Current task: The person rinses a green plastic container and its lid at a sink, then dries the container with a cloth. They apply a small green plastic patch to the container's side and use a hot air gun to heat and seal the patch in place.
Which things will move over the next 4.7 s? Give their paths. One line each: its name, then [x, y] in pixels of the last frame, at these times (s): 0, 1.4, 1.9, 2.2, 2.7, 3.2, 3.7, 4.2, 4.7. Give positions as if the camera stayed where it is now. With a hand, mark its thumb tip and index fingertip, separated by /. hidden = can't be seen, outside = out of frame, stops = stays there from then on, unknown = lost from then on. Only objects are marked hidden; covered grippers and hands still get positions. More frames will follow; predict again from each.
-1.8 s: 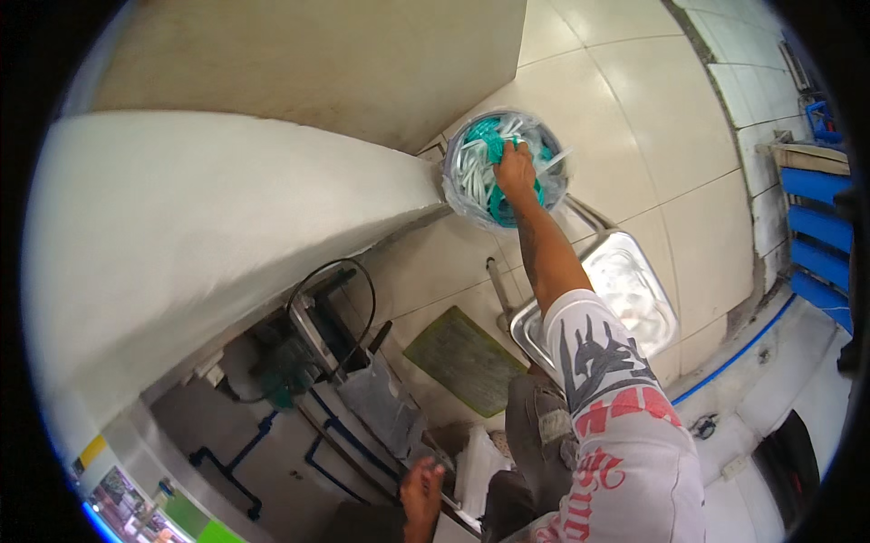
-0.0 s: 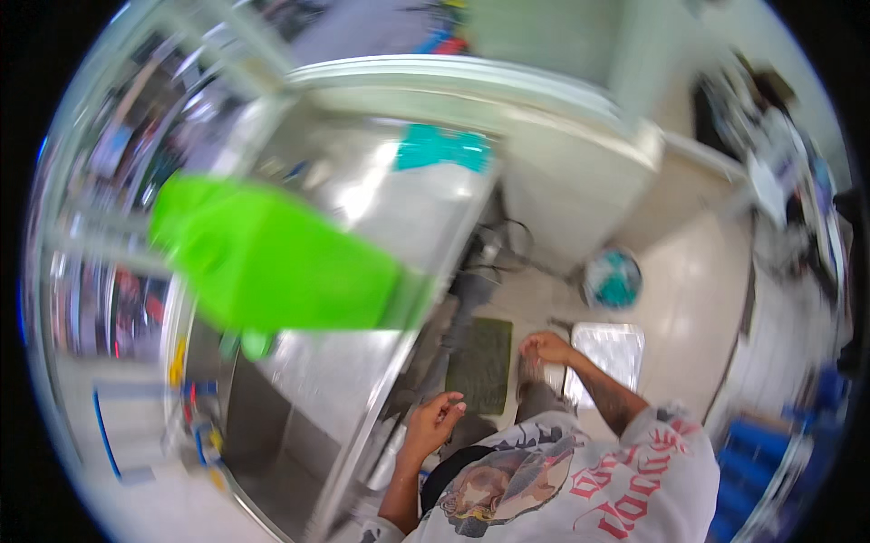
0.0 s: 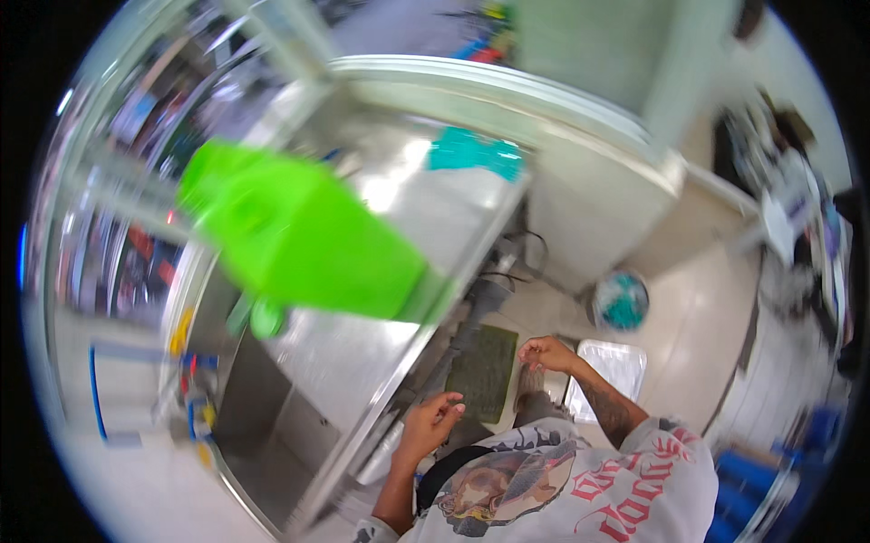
large green screw lid: [266, 319] [265, 432] [240, 452] [240, 437] [232, 426] [211, 429] [220, 429] [206, 435] [247, 418]
small green screw cap: [238, 318] hidden [239, 461] [245, 443] [234, 423] hidden hidden hidden hidden
translucent inner lid: hidden hidden [254, 442] [252, 424] [241, 415] [239, 416] [237, 416] [235, 417] [224, 416]
red tap handle: [190, 367] [190, 367] [190, 367] [200, 348] [196, 358] stops
left hand: [459, 410]/[456, 399] [258, 433]/[276, 435] [247, 456]/[250, 433] [243, 436]/[250, 421] [232, 422]/[240, 408] [219, 416]/[218, 411] [228, 416]/[214, 411] [215, 423]/[204, 416] [244, 414]/[245, 408]
right hand: [527, 348]/[525, 352] [282, 426]/[289, 425] [207, 370]/[218, 368] [204, 343]/[215, 342] [234, 422]/[235, 406] [226, 406]/[231, 404] [224, 397]/[220, 413] [224, 404]/[225, 416] [216, 406]/[210, 399]

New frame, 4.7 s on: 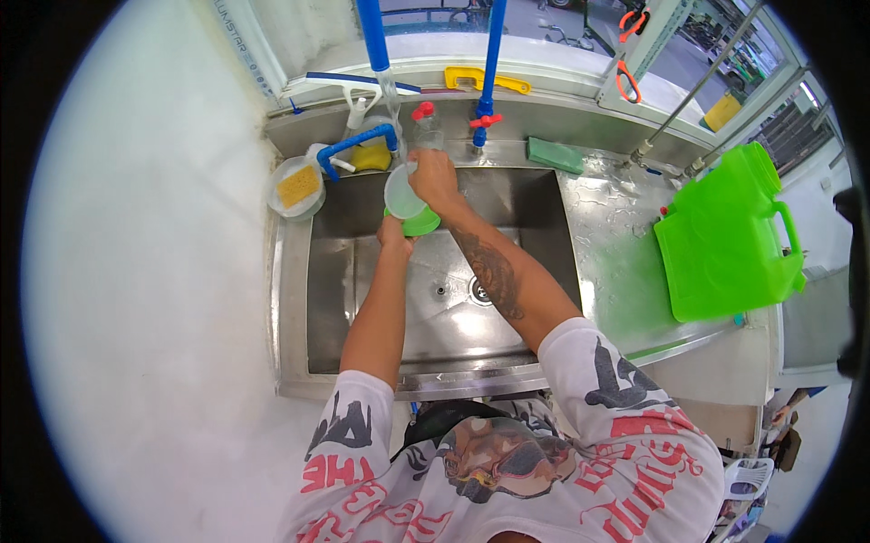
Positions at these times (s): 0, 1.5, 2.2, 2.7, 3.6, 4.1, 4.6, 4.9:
large green screw lid: [419, 221] [435, 285] [445, 265] [391, 318] [470, 315] [459, 323] [592, 306] [604, 314]
small green screw cap: hidden [401, 287] [442, 280] [593, 285] [809, 292] [815, 298] [807, 293] [816, 298]
translucent inner lid: [405, 191] [415, 281] [441, 249] [453, 274] [471, 308] [459, 318] [601, 306] [616, 310]
left hand: [397, 208]/[399, 203] [391, 265]/[406, 264] [429, 249]/[438, 251] [384, 289]/[379, 282] [457, 296]/[454, 299] [445, 304]/[443, 307] [581, 292]/[580, 260] [625, 290]/[627, 250]
right hand: [414, 174]/[413, 159] [500, 114]/[473, 123] [436, 297]/[432, 262] [514, 325]/[499, 292] [789, 280]/[789, 283] [796, 280]/[793, 288] [784, 278]/[794, 271] [784, 285]/[794, 268]

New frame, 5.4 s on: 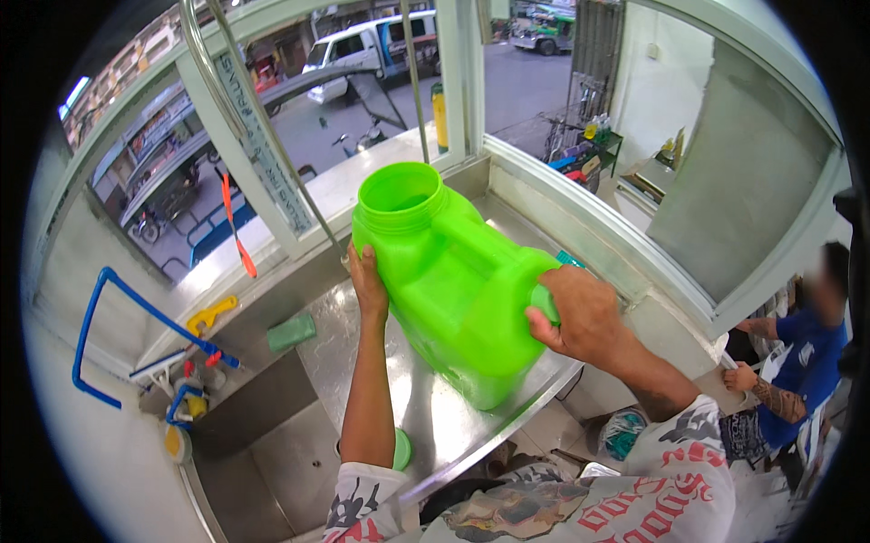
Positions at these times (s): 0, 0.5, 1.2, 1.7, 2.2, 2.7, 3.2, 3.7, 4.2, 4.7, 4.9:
large green plastic water container: [451, 292] [444, 309] [424, 332] [426, 334] [419, 345] [418, 345] [418, 346] [414, 346] [414, 344] [412, 343] [403, 359]
small green screw cap: [545, 303] [442, 425] stops
left hand: [365, 246]/[367, 230] [322, 252]/[336, 245] [393, 266]/[395, 262] [392, 269]/[392, 264] [398, 273]/[398, 266] [402, 278]/[402, 269] [400, 277]/[399, 267] [374, 274]/[374, 261] [397, 267]/[398, 255] [363, 269]/[362, 258] [318, 326]/[322, 316]
right hand: [528, 306]/[547, 282] [499, 339]/[534, 269] [379, 328]/[387, 282] [383, 325]/[397, 281] [381, 342]/[392, 296] [375, 339]/[391, 295] [376, 336]/[390, 290] [374, 330]/[384, 283] [376, 328]/[384, 284] [376, 323]/[380, 282] [366, 332]/[386, 271]

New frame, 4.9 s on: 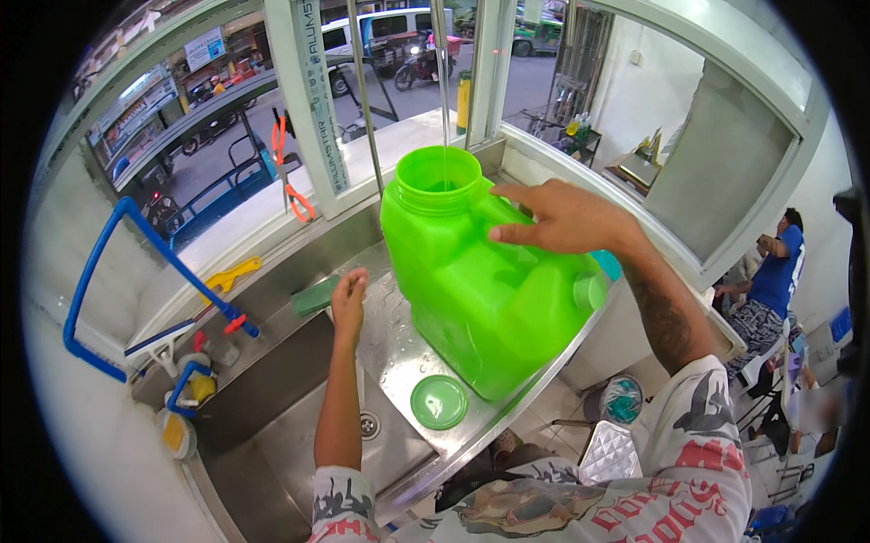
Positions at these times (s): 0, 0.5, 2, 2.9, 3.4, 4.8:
left hand: [362, 280]/[364, 272] [345, 473]/[344, 469] [478, 505]/[472, 495] outside [455, 441]/[453, 442] [708, 452]/[701, 448]
right hand: [496, 236]/[497, 195] [627, 287]/[614, 296] [552, 461]/[549, 463] [539, 433]/[533, 433] [596, 542]/outside [716, 522]/[711, 521]

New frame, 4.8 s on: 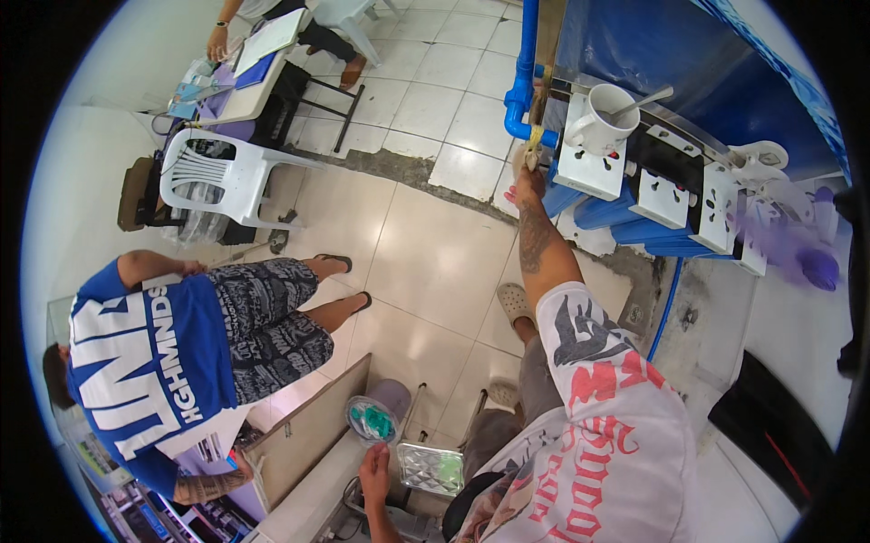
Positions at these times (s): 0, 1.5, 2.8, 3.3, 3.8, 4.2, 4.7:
beige striped towel: [527, 163] [537, 247] [518, 204] [519, 219] [526, 241] [521, 263] [541, 177]
left hand: [384, 449]/[383, 444] [548, 275]/[534, 271] [518, 254]/[506, 252] [545, 277]/[535, 300] [561, 256]/[568, 253] [519, 211]/[533, 211] [524, 191]/[512, 180]
right hand: [522, 165]/[520, 171] [473, 278]/[467, 266] [508, 191]/[486, 181] [505, 189]/[491, 182] [505, 198]/[491, 191] [519, 238]/[516, 225] [517, 180]/[508, 164]

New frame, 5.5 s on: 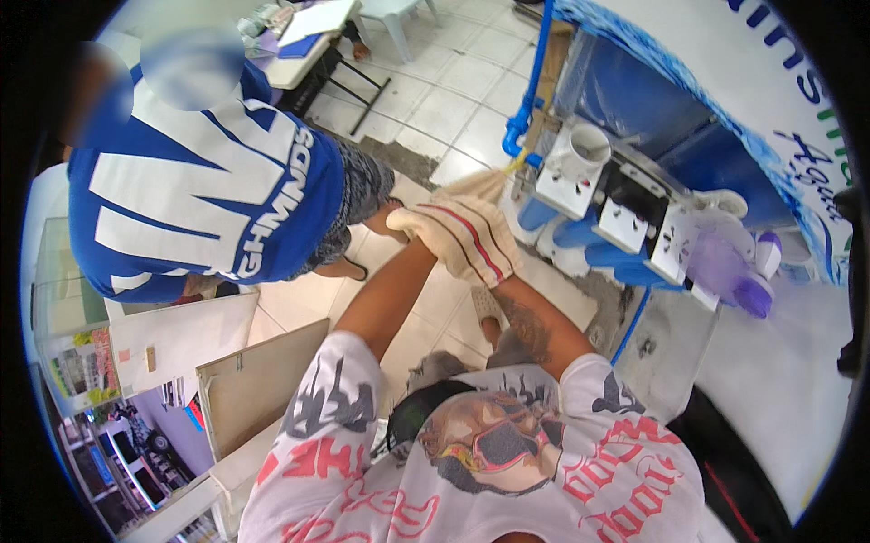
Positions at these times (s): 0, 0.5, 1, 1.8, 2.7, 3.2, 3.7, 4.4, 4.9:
beige striped towel: [465, 231] [517, 241] hidden hidden hidden hidden hidden hidden hidden
left hand: [486, 208]/[477, 196] [481, 325]/[484, 315] [445, 512]/[446, 508] outside outside outside outside outside outside
right hand: [447, 234]/[433, 212] [493, 260]/[502, 233] [419, 434]/[416, 424] [308, 530]/[312, 527] outside outside outside outside [325, 470]/[331, 469]

